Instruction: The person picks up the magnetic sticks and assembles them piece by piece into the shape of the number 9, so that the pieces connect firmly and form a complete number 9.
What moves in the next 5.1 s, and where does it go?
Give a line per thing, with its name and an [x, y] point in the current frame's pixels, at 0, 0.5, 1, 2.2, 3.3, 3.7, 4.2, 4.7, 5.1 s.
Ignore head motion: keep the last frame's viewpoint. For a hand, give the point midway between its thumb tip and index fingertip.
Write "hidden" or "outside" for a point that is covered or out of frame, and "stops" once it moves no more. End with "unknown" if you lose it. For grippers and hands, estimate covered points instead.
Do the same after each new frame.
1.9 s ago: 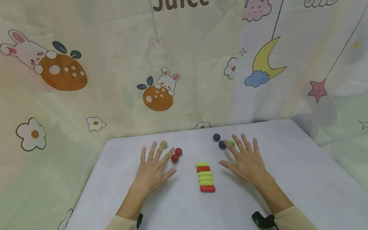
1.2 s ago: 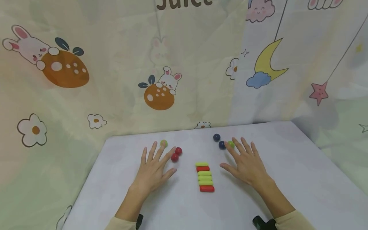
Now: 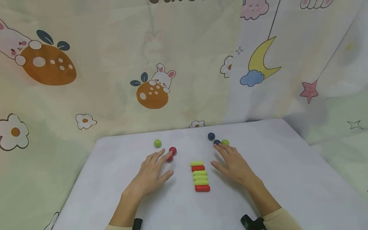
yellow-green magnetic stick: [197, 164] [197, 164] [197, 164] [196, 163] [195, 158] [196, 155] stops
red ball: [170, 158] [170, 158] [170, 158] [170, 158] [165, 155] [128, 163] stops
left hand: [173, 163] [179, 161] [185, 162] [191, 164] [195, 160] [194, 157] stops
right hand: [214, 155] [214, 153] [211, 154] [202, 162] [201, 158] [202, 155] [201, 154] [202, 155] [209, 148]

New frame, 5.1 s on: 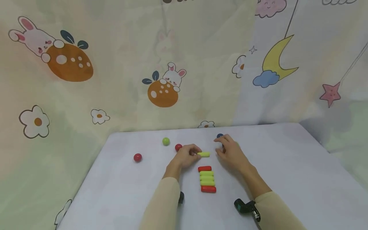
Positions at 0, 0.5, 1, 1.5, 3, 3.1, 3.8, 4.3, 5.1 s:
dark blue ball: [226, 145] [226, 145] [222, 151] [214, 152] stops
red ball: [178, 148] [178, 148] [178, 148] [178, 148] [178, 148] [178, 148] [179, 151] [180, 152] [191, 153]
left hand: [202, 157] [202, 156] [203, 156] [203, 155] [200, 154] [197, 153] [182, 151] [183, 153] [192, 154]
right hand: [217, 148] [227, 146] [223, 153] [215, 155] [212, 154] stops

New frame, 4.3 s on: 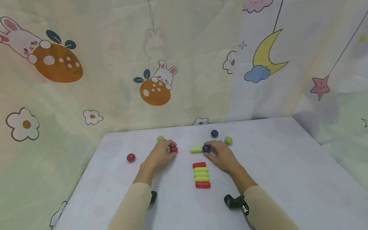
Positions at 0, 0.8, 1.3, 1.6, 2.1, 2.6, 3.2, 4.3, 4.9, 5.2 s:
red ball: [174, 149] [184, 150] [186, 150] [187, 150] [187, 149] [188, 150] hidden [187, 147] stops
red magnetic stick: [199, 165] [199, 165] [199, 165] [199, 165] [199, 165] [199, 165] [199, 165] [200, 163] [197, 160] [194, 158]
left hand: [177, 151] [186, 152] [188, 150] [189, 150] [190, 149] [191, 153] [198, 159] [202, 164] [201, 162] [199, 156]

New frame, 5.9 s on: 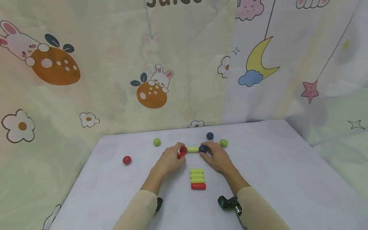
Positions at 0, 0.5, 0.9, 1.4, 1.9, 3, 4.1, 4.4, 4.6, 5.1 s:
red ball: [127, 160] [127, 160] [127, 160] [127, 160] [127, 160] [127, 160] [129, 162] [134, 164] [139, 164] [152, 165]
left hand: [185, 153] [186, 153] [187, 154] [187, 153] [174, 153] [134, 157] [132, 165] [137, 166] [141, 166] [155, 166]
right hand: [202, 150] [202, 150] [202, 150] [202, 150] [202, 150] [203, 150] [198, 153] [194, 152] [191, 151] [184, 153]

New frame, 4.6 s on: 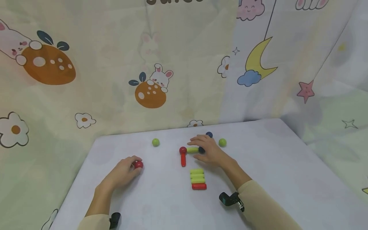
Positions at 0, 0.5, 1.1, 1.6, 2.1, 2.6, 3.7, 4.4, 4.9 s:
red ball: [139, 165] [153, 167] [171, 165] [179, 167] [181, 167] [183, 167] [183, 166] [180, 165] [180, 165]
left hand: [141, 167] [155, 167] [173, 168] [180, 170] [181, 167] [183, 168] [186, 168] stops
right hand: [192, 151] [184, 153] [183, 158] [184, 159] [185, 158] [186, 154] [201, 148] stops

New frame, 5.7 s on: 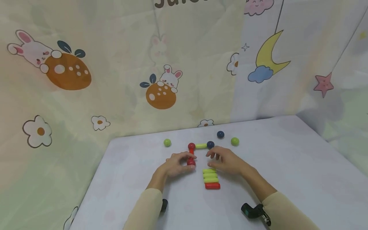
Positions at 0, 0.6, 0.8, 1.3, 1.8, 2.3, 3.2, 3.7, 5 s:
yellow-green magnetic stick: [209, 171] [208, 171] [208, 168] [207, 162] [201, 163] [200, 163] [202, 161] stops
left hand: [196, 164] [196, 163] [196, 163] [196, 163] [196, 162] [196, 162] [196, 162] [196, 162] [195, 146]
right hand: [209, 162] [210, 171] [210, 168] [209, 164] [204, 164] [203, 164] [207, 163] [207, 162] [211, 176]

